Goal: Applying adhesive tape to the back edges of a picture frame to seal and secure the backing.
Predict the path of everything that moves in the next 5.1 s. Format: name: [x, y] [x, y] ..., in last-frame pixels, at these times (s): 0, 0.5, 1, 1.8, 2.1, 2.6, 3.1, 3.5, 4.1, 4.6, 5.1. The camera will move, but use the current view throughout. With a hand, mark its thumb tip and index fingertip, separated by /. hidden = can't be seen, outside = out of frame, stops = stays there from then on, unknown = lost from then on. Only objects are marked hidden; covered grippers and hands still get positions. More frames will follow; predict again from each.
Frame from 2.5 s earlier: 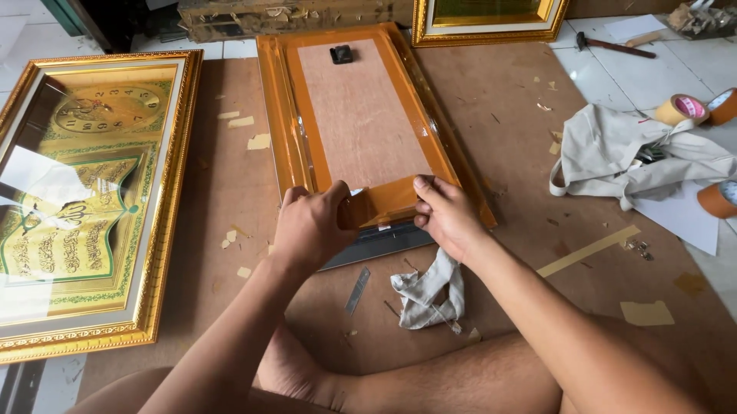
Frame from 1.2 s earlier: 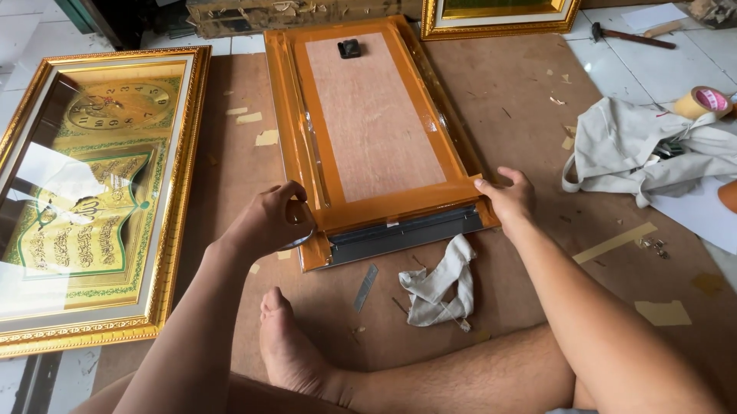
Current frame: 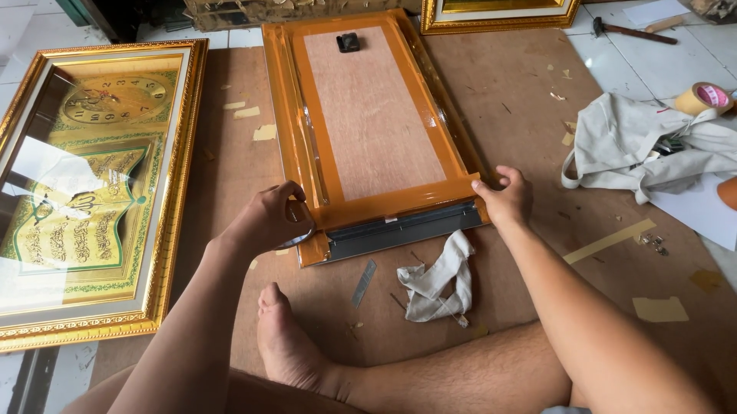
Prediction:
small white rag: [439, 282] [439, 282] [439, 282] [439, 282] [439, 282] [439, 282] [439, 282] [439, 282] [443, 246] [456, 233] [455, 239]
left hand: [302, 228]/[300, 204] [303, 230]/[301, 204] [303, 231]/[298, 206] [308, 229]/[301, 203] [309, 228]/[298, 198] [301, 216]/[292, 195] [302, 223]/[296, 204] [315, 225]/[299, 206] stops
right hand: [476, 184]/[500, 171] [455, 212]/[472, 189] [467, 214]/[477, 190] [473, 184]/[469, 180] [466, 183]/[469, 178] [467, 183]/[471, 177] [463, 185]/[468, 178] [467, 186]/[486, 180] [458, 213]/[453, 196] [468, 207]/[460, 175] [469, 209]/[459, 181]

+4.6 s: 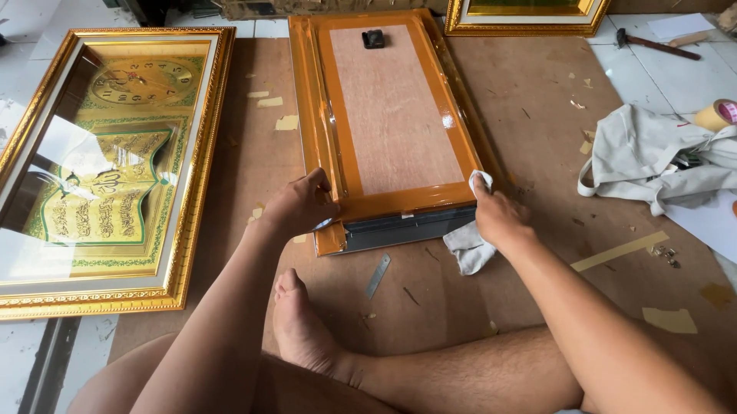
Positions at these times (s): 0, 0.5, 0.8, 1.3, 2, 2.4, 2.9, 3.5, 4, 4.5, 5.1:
brown packing tape roll: [321, 216] [319, 215] [318, 212] [292, 210] [317, 216] stops
small white rag: [472, 233] [473, 239] [476, 242] [473, 244] [404, 247] [439, 248] [436, 242] [391, 251] [360, 251] [468, 240] [351, 252]
left hand: [342, 212]/[326, 193] [336, 212]/[325, 194] [326, 214]/[319, 188] [299, 197]/[294, 176] [318, 215]/[316, 194] [316, 210]/[316, 198] [314, 214]/[317, 201] stops
right hand: [485, 209]/[479, 177] [486, 211]/[478, 183] [485, 218]/[477, 185] [473, 236]/[476, 188] [362, 239]/[338, 204] [458, 232]/[435, 190] [406, 246]/[385, 206] [369, 257]/[337, 220] [373, 235]/[346, 201] [489, 227]/[475, 185] [356, 221]/[342, 189]

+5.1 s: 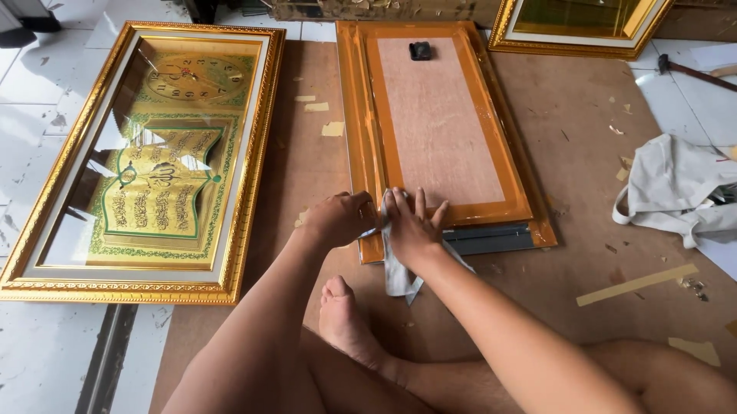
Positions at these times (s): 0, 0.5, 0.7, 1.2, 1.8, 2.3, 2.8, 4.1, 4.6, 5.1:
small white rag: [398, 259] [457, 268] [500, 263] [512, 237] [443, 263] [408, 266] [391, 188] [381, 142] [416, 237] [547, 288]
right hand: [403, 229]/[389, 196] [479, 250]/[465, 214] [529, 240]/[516, 203] [517, 212]/[513, 177] [414, 254]/[389, 216] [405, 238]/[388, 206] [397, 157]/[374, 132] [384, 114]/[370, 105] [408, 237]/[400, 225] [471, 250]/[480, 251]

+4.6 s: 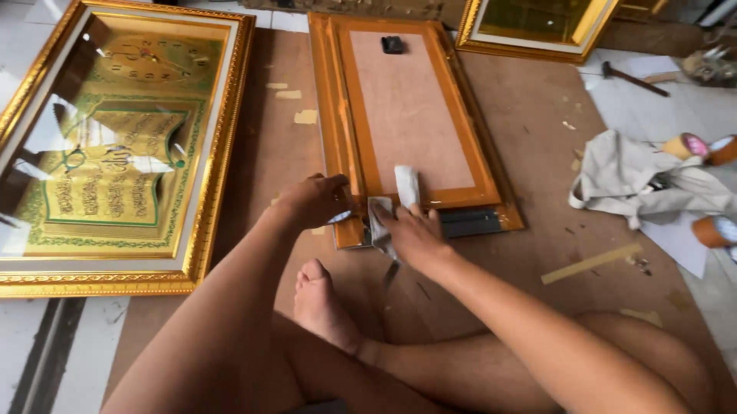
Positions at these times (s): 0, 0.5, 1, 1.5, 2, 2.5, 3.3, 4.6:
brown packing tape roll: [336, 208] [341, 211] [339, 209] [338, 206] [339, 206] [337, 206] [331, 205] [414, 229]
small white rag: [391, 215] [514, 264] stops
metal cutter blade: [390, 275] [390, 275] [395, 273] [386, 209] [366, 198] [361, 211] [406, 293] [406, 293]
left hand: [351, 206]/[344, 185] [347, 210]/[344, 190] [337, 218]/[341, 191] [340, 217]/[346, 189] [338, 216]/[347, 188] [335, 217]/[345, 189] [328, 214]/[341, 187] [394, 266]/[402, 230]
right hand: [383, 218]/[375, 209] [443, 230]/[451, 230] [410, 278]/[409, 267] [389, 214]/[392, 201] [369, 203]/[368, 195] [363, 218]/[365, 210] [365, 209]/[377, 212] [467, 235]/[465, 223]

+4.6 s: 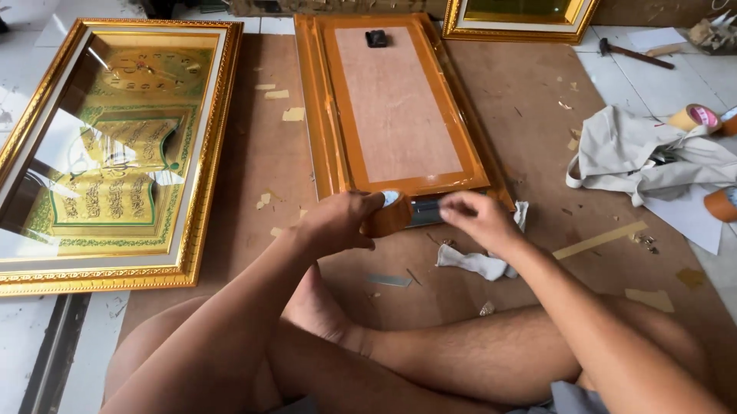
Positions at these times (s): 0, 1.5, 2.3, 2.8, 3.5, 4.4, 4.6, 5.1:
brown packing tape roll: [387, 212] [287, 222] [295, 226] [295, 223] [291, 219] [299, 222] stops
left hand: [367, 249]/[375, 213] [305, 207]/[282, 208] [311, 211]/[302, 203] [311, 206]/[302, 200] [307, 197]/[296, 195] [317, 204]/[313, 200] stops
right hand: [442, 216]/[441, 205] [509, 188]/[511, 189] [498, 194]/[500, 192] stops

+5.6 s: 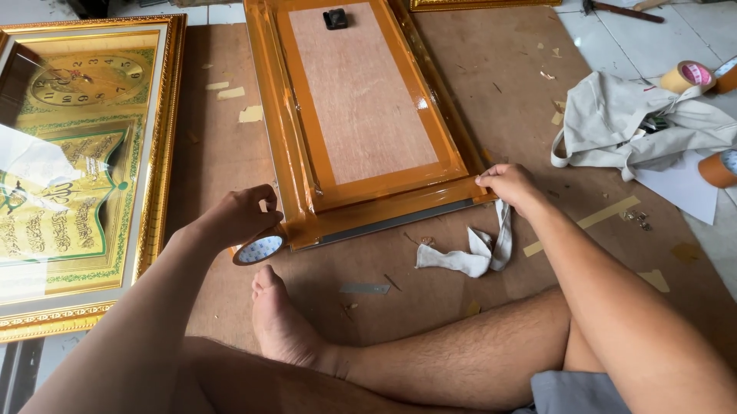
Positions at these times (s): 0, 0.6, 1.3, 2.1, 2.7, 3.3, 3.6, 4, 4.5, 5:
brown packing tape roll: [258, 243] [257, 245] [256, 246] [256, 243] [245, 239] [253, 245] [260, 245] [273, 246] stops
small white rag: [473, 252] [473, 252] [473, 252] [473, 252] [473, 252] [473, 252] [473, 252] [473, 239] [450, 221] [451, 228]
left hand: [275, 221]/[271, 215] [276, 222]/[270, 216] [276, 221]/[271, 216] [275, 219]/[271, 214] [265, 217]/[261, 208] [269, 225]/[270, 218] [284, 229]/[281, 218] [291, 228]/[295, 215] [292, 223]/[300, 219] [289, 223]/[300, 221]
right hand: [478, 183]/[481, 183] [467, 185]/[495, 172] [479, 178]/[490, 172] [480, 182]/[488, 171] [479, 184]/[487, 171] [479, 184]/[487, 172] [467, 189]/[476, 179] [444, 235]/[428, 224] [403, 216]/[393, 210] [390, 224]/[382, 217]

